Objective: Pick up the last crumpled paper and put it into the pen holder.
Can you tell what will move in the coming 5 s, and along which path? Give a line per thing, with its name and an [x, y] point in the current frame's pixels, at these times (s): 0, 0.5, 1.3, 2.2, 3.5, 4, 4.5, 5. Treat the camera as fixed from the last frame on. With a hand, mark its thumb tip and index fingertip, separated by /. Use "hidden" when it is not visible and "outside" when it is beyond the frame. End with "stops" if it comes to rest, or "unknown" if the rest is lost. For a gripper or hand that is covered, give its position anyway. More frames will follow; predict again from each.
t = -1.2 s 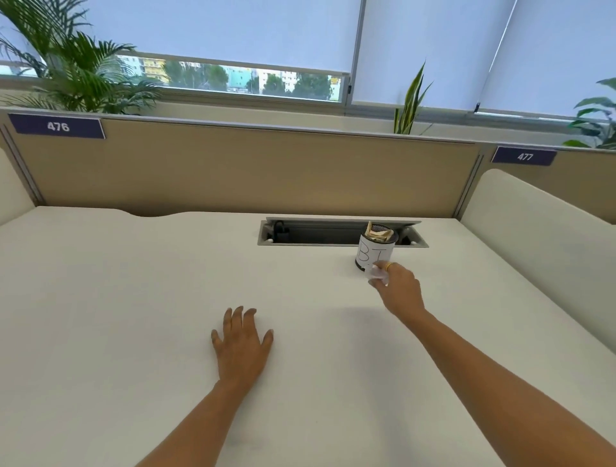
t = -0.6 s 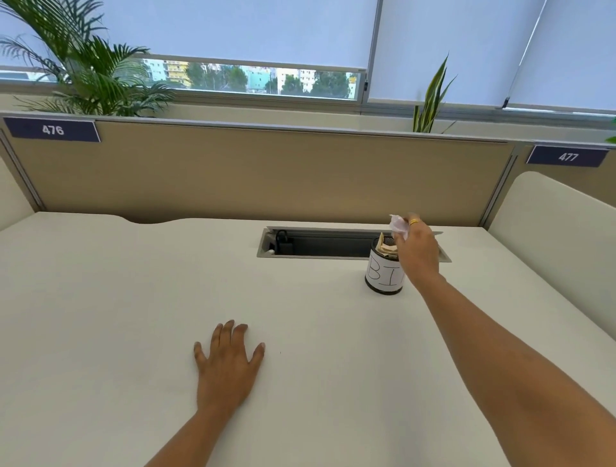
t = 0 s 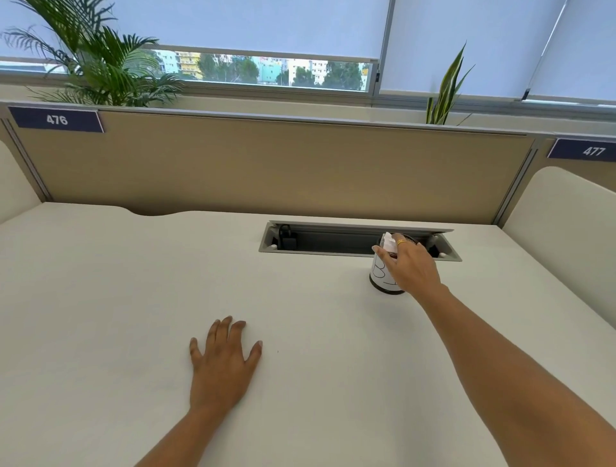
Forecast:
left hand: [257, 340]/[243, 320] [258, 337]/[242, 320] [260, 340]/[241, 319] [257, 341]/[241, 318] [254, 348]/[240, 320] [254, 341]/[239, 319] [254, 340]/[242, 326] [257, 329]/[243, 341]
right hand: [378, 245]/[395, 241] [394, 243]/[393, 238] [388, 241]/[394, 241] [395, 238]/[398, 239] [396, 241]/[401, 230] [369, 249]/[388, 260] [355, 249]/[388, 261] [356, 257]/[385, 257]

